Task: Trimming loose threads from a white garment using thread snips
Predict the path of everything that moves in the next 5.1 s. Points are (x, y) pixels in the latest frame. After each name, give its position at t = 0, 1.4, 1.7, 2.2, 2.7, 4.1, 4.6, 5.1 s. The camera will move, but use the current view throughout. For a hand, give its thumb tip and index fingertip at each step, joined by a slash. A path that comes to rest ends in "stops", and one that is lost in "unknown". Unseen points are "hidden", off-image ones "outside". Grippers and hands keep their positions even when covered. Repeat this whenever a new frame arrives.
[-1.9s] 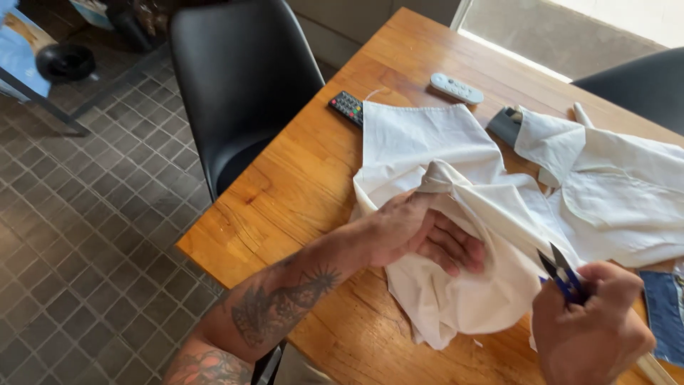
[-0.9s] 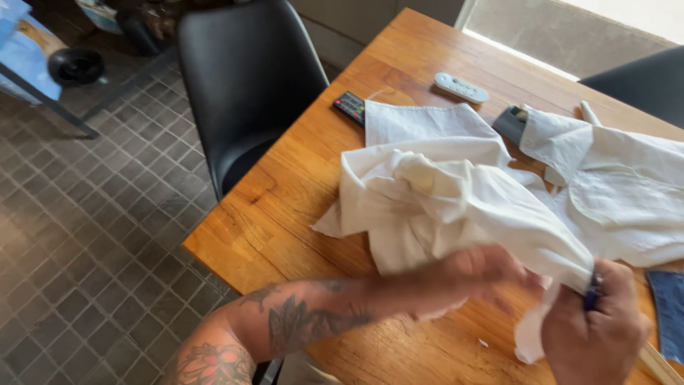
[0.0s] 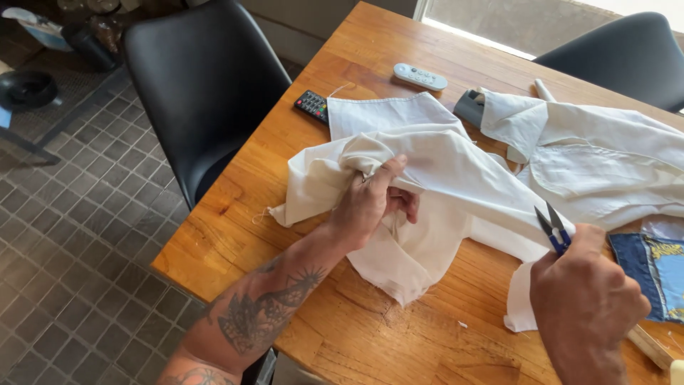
white garment: (417, 192) (444, 196) (447, 195) (447, 196) (442, 200) (458, 200) (461, 202) (465, 203)
blue-handled thread snips: (556, 232) (467, 263) (470, 263) (471, 254) (519, 248) (479, 276) (476, 270) (473, 261)
left hand: (404, 159)/(413, 189) (444, 212)/(477, 208) (448, 216)/(480, 203) (449, 218)/(480, 207) (451, 247)/(487, 245) (425, 216)/(440, 258) (432, 231)/(477, 241) (432, 239)/(475, 248)
right hand: (562, 252)/(580, 248) (477, 253)/(454, 284) (480, 254)/(459, 284) (480, 256)/(468, 289) (483, 241)/(481, 242) (489, 263)/(476, 296) (483, 263)/(481, 300) (483, 266)/(489, 302)

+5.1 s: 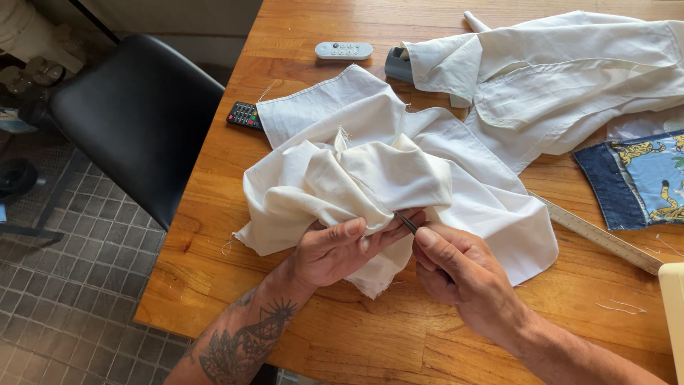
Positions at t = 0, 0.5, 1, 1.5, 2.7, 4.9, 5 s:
white garment: (387, 178) (388, 178) (384, 177) (386, 175) (376, 184) (564, 189) (559, 171)
blue-handled thread snips: (415, 232) (412, 234) (408, 238) (408, 238) (448, 239) hidden hidden
left hand: (363, 224)/(412, 219) (359, 243)/(404, 203) (353, 255)/(400, 194) (352, 256)/(376, 223) (377, 274)/(408, 218) (324, 160)/(326, 137) (322, 167)/(322, 143)

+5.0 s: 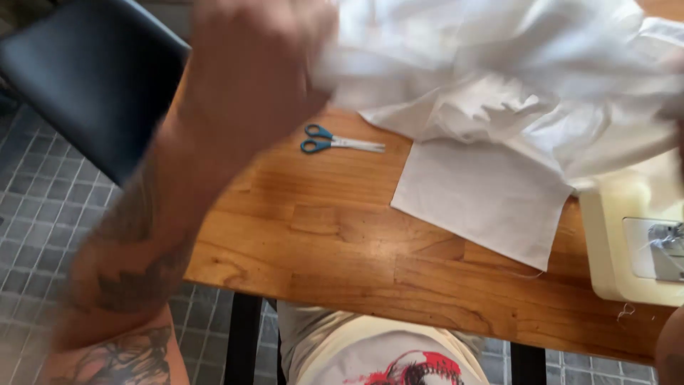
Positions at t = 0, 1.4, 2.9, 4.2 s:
white garment: (508, 91) (430, 161) (433, 153) (432, 151)
blue-handled thread snips: hidden (465, 234) (412, 249) (412, 248)
left hand: (309, 88)/(310, 61) (406, 277)/(389, 266) (402, 231)/(403, 233) (401, 231)/(403, 234)
right hand: (658, 123)/(637, 88) (430, 232)/(430, 228) (415, 259)/(418, 286) (416, 257)/(421, 286)

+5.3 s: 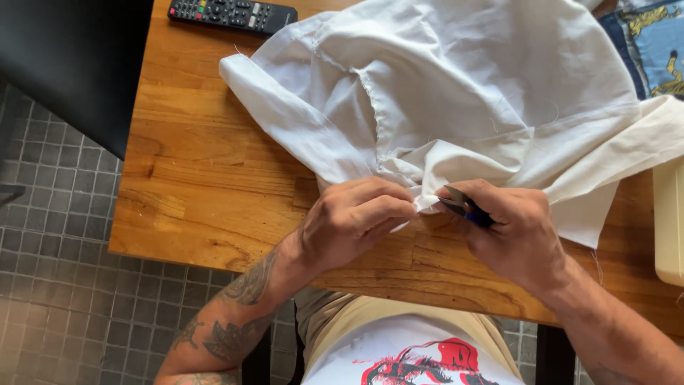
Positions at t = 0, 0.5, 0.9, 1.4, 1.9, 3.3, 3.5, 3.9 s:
white garment: (449, 107) (445, 89) (448, 91) (447, 103) (441, 107) (428, 119) stops
blue-handled thread snips: (466, 207) (496, 175) (513, 177) (512, 192) (515, 219) (409, 220) stops
left hand: (409, 216)/(412, 212) (419, 205)/(400, 174) (315, 151)/(322, 146) (449, 259)/(454, 245) (378, 197)/(387, 201) (376, 214)/(417, 194) (376, 213)/(420, 192) (377, 214)/(425, 195)
right hand: (466, 225)/(443, 193) (477, 168)/(489, 150) (490, 173)/(512, 150) (497, 205)/(505, 172) (506, 231)/(509, 205) (420, 225)/(421, 257) stops

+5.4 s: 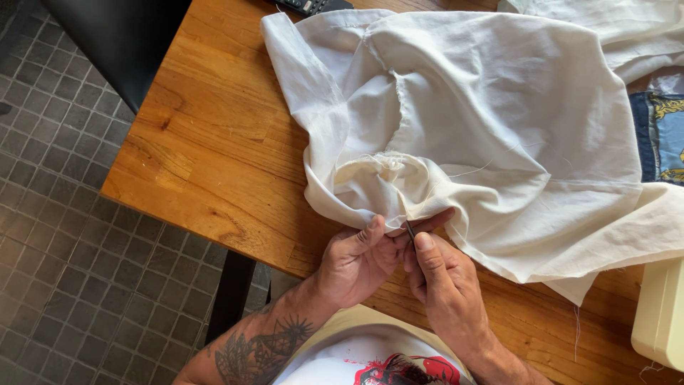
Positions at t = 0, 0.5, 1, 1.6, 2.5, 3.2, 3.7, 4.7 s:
white garment: (470, 143) (470, 146) (469, 147) (467, 153) (477, 148) (471, 158) (453, 156) (463, 174)
blue-handled thread snips: (411, 234) (410, 235) (408, 235) (433, 268) (423, 272) (449, 258) (446, 245) (405, 277)
left hand: (382, 218)/(433, 213) (381, 220)/(440, 215) (377, 222)/(439, 214) (370, 227)/(429, 214) (396, 248)/(436, 231) (388, 234)/(400, 249) (368, 221)/(388, 244) (369, 224)/(422, 228)
right hand: (424, 239)/(414, 274) (422, 242)/(415, 276) (418, 240)/(412, 277) (406, 256)/(425, 278) (424, 269)/(403, 242) (420, 248)/(428, 221) (430, 237)/(433, 225) (412, 262)/(400, 291)

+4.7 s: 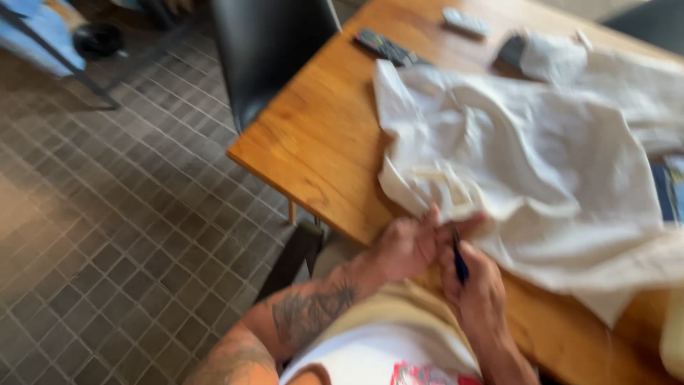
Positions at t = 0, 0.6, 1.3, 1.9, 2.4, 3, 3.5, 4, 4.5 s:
white garment: (518, 176) (531, 181) (534, 183) (547, 183) (548, 181) (547, 184) (540, 184) (542, 177) (546, 181)
blue-handled thread snips: (458, 257) (453, 248) (450, 247) (443, 240) (442, 240) (444, 244) (448, 245) (441, 247) (439, 242)
left hand: (435, 209)/(477, 222) (436, 207)/(468, 218) (435, 205)/(473, 215) (426, 206)/(478, 218) (421, 209)/(469, 215) stops
right hand: (466, 245)/(452, 269) (464, 239)/(440, 253) (458, 239)/(439, 257) (452, 238)/(434, 256) (450, 234)/(431, 254) (453, 235)/(433, 254) (457, 234)/(434, 254) (449, 239)/(430, 258) (448, 238)/(431, 260)

